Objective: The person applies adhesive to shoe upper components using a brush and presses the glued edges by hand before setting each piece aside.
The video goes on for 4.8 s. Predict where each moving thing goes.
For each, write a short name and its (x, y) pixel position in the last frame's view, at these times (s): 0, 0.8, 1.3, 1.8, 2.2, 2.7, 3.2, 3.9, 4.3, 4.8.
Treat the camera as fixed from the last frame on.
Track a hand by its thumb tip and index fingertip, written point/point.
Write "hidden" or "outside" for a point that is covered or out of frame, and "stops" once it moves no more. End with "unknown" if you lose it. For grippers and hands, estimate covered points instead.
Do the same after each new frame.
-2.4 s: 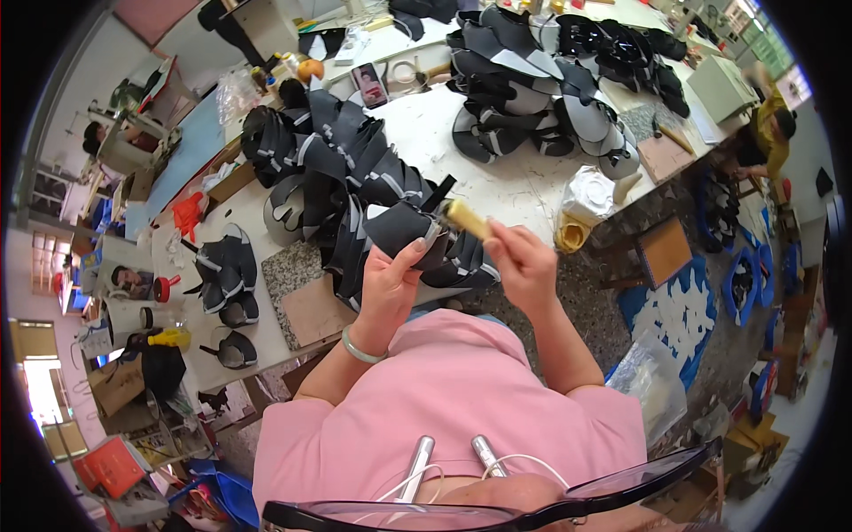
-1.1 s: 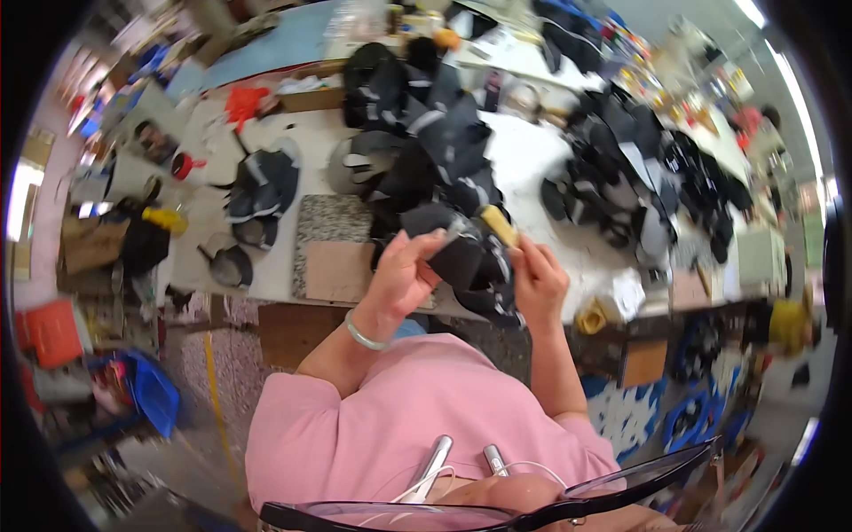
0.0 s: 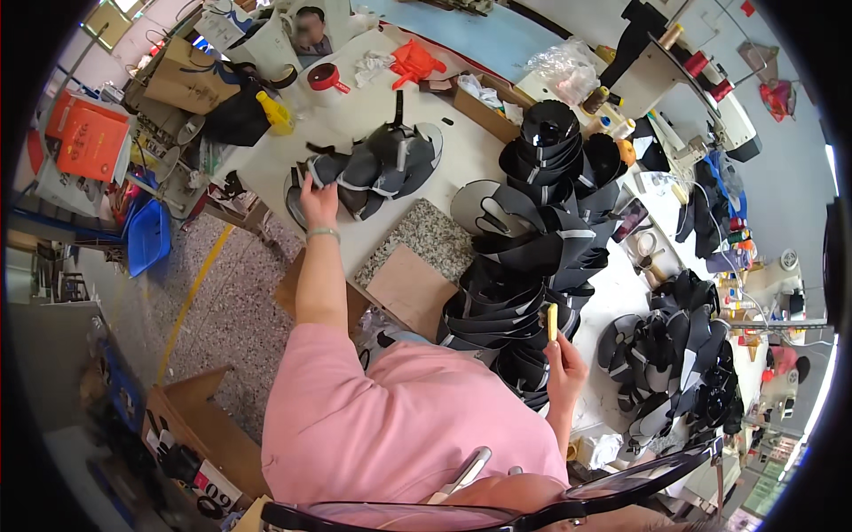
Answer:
yellow-handled glue brush: (552, 323) (615, 236) (600, 278) (594, 295) (614, 355) (605, 430) (584, 470) (582, 482) (577, 474) (580, 456)
black and grey shoe upper: (546, 247) (558, 250) (547, 249) (556, 271) (566, 328) (577, 388) (569, 438) (560, 452) (573, 438) (554, 425)
left hand: (307, 171)/(311, 162) (455, 234)/(455, 233) (523, 214)/(518, 223) (546, 283)/(546, 284) (571, 342)/(566, 321) (564, 412)/(579, 401) (559, 457)/(572, 447) (565, 465)/(580, 451) (563, 463)/(583, 447) (555, 443)/(576, 425)
right hand: (554, 344)/(559, 331) (591, 238)/(601, 239) (572, 279)/(576, 273) (558, 296)/(577, 266) (572, 356)/(577, 348) (574, 423)/(581, 415) (561, 465)/(556, 464) (559, 474)/(557, 468) (555, 463)/(556, 458) (548, 448)/(548, 445)

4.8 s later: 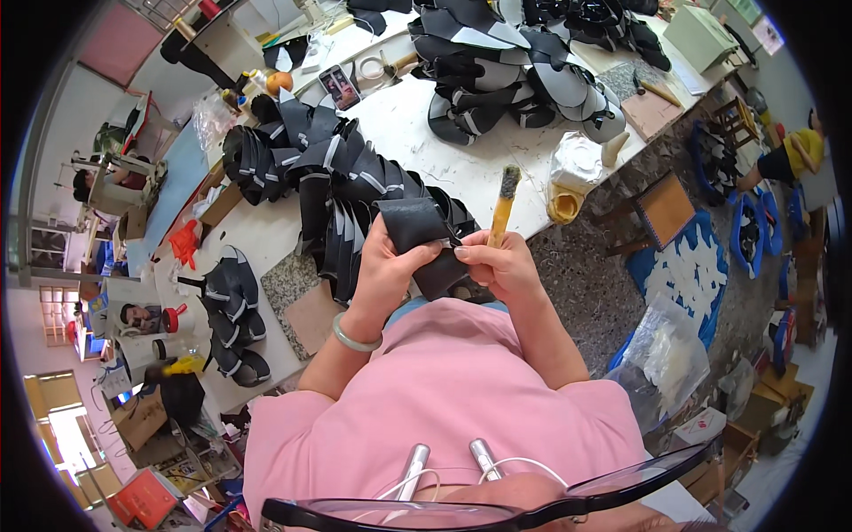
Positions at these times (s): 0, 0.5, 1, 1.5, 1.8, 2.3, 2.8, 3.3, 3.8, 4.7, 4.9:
yellow-handled glue brush: (503, 207) (524, 219) (508, 235) (524, 231) (530, 231) (517, 225) (486, 236) (486, 224) (492, 222) (494, 220) (503, 220)
black and grey shoe upper: (422, 239) (440, 239) (432, 236) (433, 237) (445, 242) (432, 228) (432, 238) (421, 247) (433, 249) (422, 243) (429, 241)
left hand: (436, 246)/(423, 213) (459, 252)/(440, 216) (466, 255)/(452, 227) (469, 259)/(447, 234) (465, 255)/(445, 220) (450, 237)/(431, 207) (457, 256)/(436, 227) (438, 255)/(422, 223) (449, 253)/(446, 241) (455, 257)/(456, 247) (461, 256)/(459, 243)
right hand: (462, 251)/(463, 249) (477, 252)/(480, 245) (485, 254)/(483, 257) (485, 252)/(480, 254) (488, 255)/(483, 257) (477, 248)/(477, 241) (469, 258)/(474, 264) (451, 263)/(453, 263) (459, 260)/(465, 257) (470, 253)/(462, 255) (474, 250)/(469, 252)

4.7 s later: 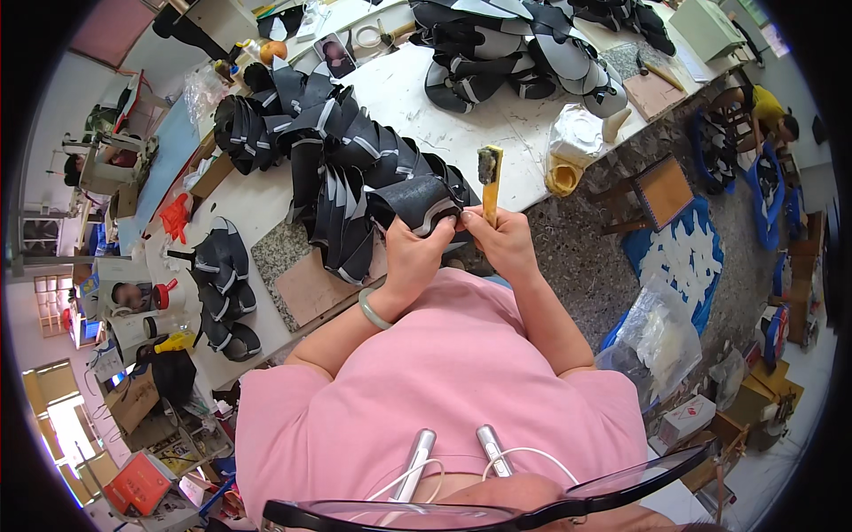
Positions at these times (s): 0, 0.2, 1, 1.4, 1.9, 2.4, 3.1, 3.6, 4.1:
yellow-handled glue brush: (491, 184) (501, 184) (531, 193) (536, 214) (570, 186) (545, 199) (495, 185) (425, 174) (355, 160)
black and grey shoe upper: (417, 205) (424, 203) (469, 194) (472, 223) (427, 205) (450, 168) (439, 180) (359, 182) (302, 190)
left hand: (451, 220)/(451, 209) (457, 218)/(455, 206) (486, 211)/(486, 190) (485, 225)/(488, 206) (416, 187)/(445, 190) (464, 178)/(472, 174) (455, 199)/(465, 186) (386, 197)/(394, 185) (300, 194)/(299, 176)
right hand: (466, 216)/(458, 219) (470, 214)/(465, 216) (498, 218)/(497, 222) (519, 235)/(515, 235) (575, 192)/(580, 201) (555, 217)/(553, 220) (517, 203)/(522, 195) (453, 187)/(457, 177) (376, 166)/(378, 156)

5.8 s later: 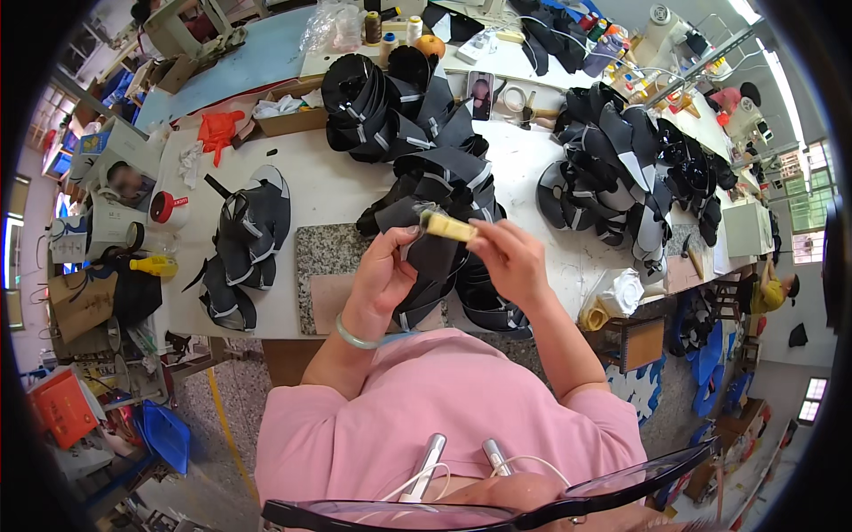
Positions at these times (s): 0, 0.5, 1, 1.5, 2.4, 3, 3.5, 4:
yellow-handled glue brush: (453, 229) (461, 218) (465, 206) (471, 228) (487, 160) (551, 233) (549, 241) (524, 240)
black and grey shoe upper: (419, 239) (409, 231) (399, 222) (203, 176) (228, 225) stops
black and grey shoe upper: (446, 169) (446, 169) (446, 169) (446, 169) (437, 183) (450, 225) (461, 251) (453, 253)
left hand: (408, 231)/(417, 218) (395, 227)/(402, 213) (390, 223)/(394, 203) (196, 197)/(196, 185) (421, 233)/(422, 226) (482, 262)/(477, 238) (473, 254)/(470, 238) (472, 264)/(468, 242)
right hand: (475, 241)/(477, 228) (485, 233)/(488, 220) (488, 220)/(486, 206) (486, 243)/(484, 237) (468, 183)/(468, 176) (497, 256)/(502, 251) (504, 258)/(501, 253) (495, 256)/(493, 251)

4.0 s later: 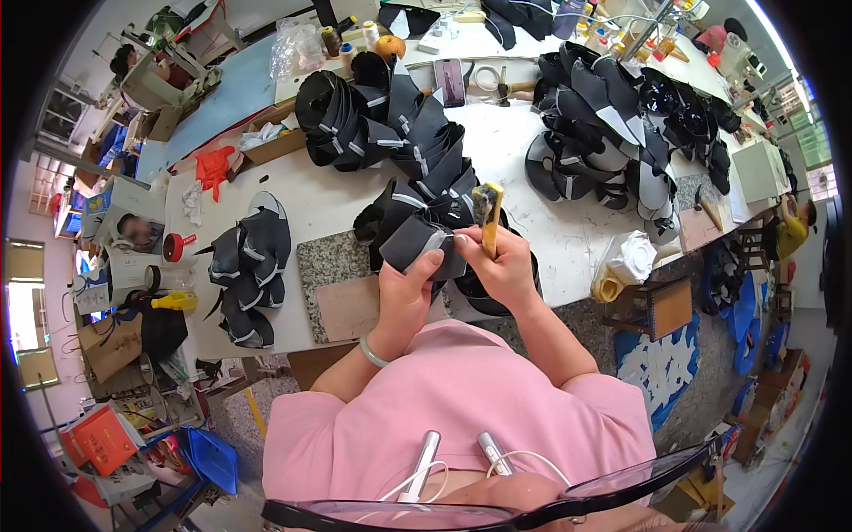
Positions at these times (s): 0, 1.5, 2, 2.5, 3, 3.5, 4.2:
yellow-handled glue brush: (490, 221) (520, 209) (478, 221) (582, 301) (644, 358) (624, 344) (620, 330)
black and grey shoe upper: (421, 246) (398, 242) (400, 237) (512, 276) (570, 329) (577, 326) (576, 317)
left hand: (435, 254)/(431, 233) (396, 232)/(397, 219) (432, 248)/(423, 231) (539, 300)/(538, 287) (578, 322)/(585, 314) (584, 341)/(586, 315) (585, 344)/(586, 317)
right hand: (461, 242)/(460, 237) (472, 236)/(462, 242) (454, 248)/(453, 248) (551, 304)/(546, 301) (616, 356)/(615, 356) (603, 350)/(597, 347) (597, 338)/(589, 335)

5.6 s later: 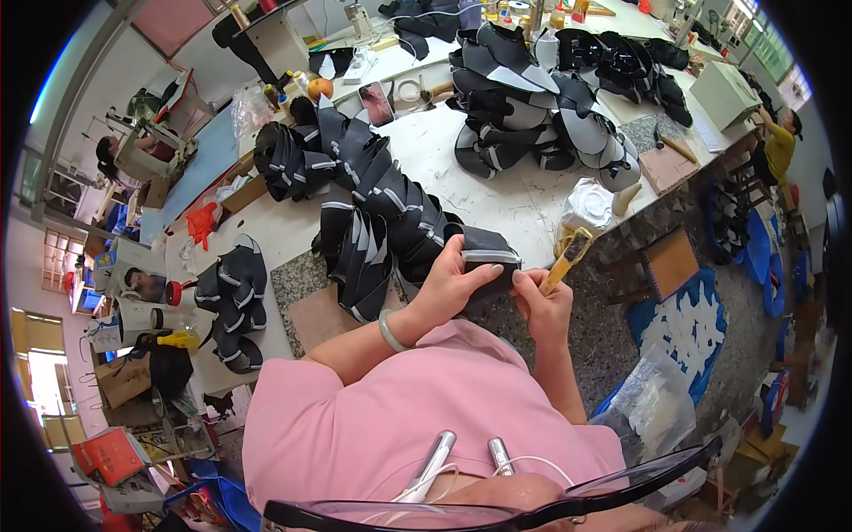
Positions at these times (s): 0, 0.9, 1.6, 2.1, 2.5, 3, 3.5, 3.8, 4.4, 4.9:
yellow-handled glue brush: (564, 262) (518, 262) (544, 253) (534, 263) (531, 267) (539, 266) (579, 259) (577, 252) (517, 248) (504, 231)
black and grey shoe upper: (485, 258) (470, 287) (475, 289) (471, 260) (467, 269) (471, 276) (412, 258) (429, 258) (461, 250) (455, 250)
left hand: (496, 268)/(487, 248) (476, 265)/(493, 266) (480, 252)/(486, 259) (483, 253)/(482, 244) (474, 259)/(476, 252) (473, 254)/(477, 252) (396, 233)/(409, 222) (414, 234)/(430, 227) (435, 225)/(449, 222) (445, 243)/(457, 236)
right hand: (519, 276)/(517, 285) (496, 284)/(501, 287) (505, 277)/(499, 274) (504, 277)/(504, 270) (498, 281)/(499, 280) (503, 281)/(496, 278) (583, 270)/(584, 279) (584, 264)/(585, 268) (521, 269)/(523, 254) (507, 260)/(515, 246)

